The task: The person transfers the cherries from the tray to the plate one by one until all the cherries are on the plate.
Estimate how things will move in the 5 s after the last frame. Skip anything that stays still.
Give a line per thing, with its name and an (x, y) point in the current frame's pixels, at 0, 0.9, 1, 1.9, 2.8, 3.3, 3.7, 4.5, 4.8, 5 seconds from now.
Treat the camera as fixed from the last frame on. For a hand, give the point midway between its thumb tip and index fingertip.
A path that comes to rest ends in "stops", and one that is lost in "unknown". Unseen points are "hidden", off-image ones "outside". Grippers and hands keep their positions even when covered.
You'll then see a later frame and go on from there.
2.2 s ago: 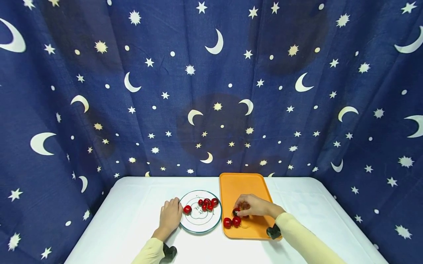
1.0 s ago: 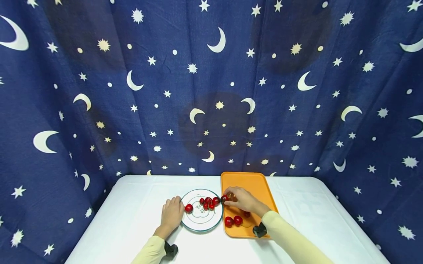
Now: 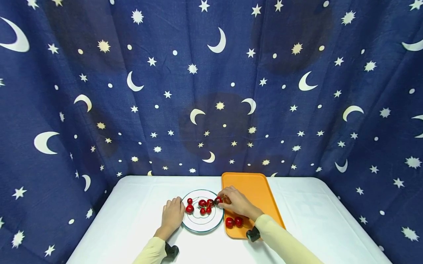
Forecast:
large red cherry: (229, 222) (229, 222) (229, 222) (230, 223) (229, 211) (225, 201) (221, 193) (215, 198) stops
right hand: (225, 202) (227, 200) (229, 198) (237, 218) (237, 213) (233, 203) (229, 196) (224, 200) stops

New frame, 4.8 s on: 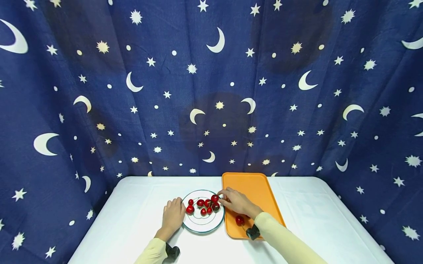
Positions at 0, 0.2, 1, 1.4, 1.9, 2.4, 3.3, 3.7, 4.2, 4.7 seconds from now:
large red cherry: (240, 220) (240, 220) (240, 220) (240, 220) (238, 215) (235, 205) (224, 200) (221, 201) (217, 203) (216, 204)
right hand: (225, 199) (227, 199) (243, 208) (245, 218) (243, 217) (240, 207) (230, 201) (228, 202) (224, 204) (232, 202)

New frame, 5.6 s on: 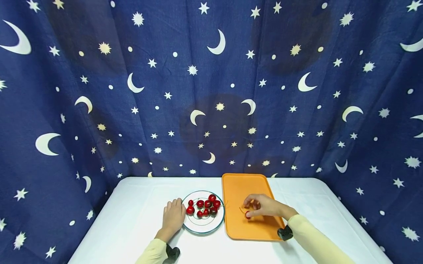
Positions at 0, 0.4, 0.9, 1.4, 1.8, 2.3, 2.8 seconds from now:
small red cherry: (248, 215) (247, 213) (246, 210) (239, 206) (232, 204) (225, 202) (218, 204)
right hand: (253, 211) (252, 215) (250, 213) (244, 208) (237, 206) (231, 204) (226, 206)

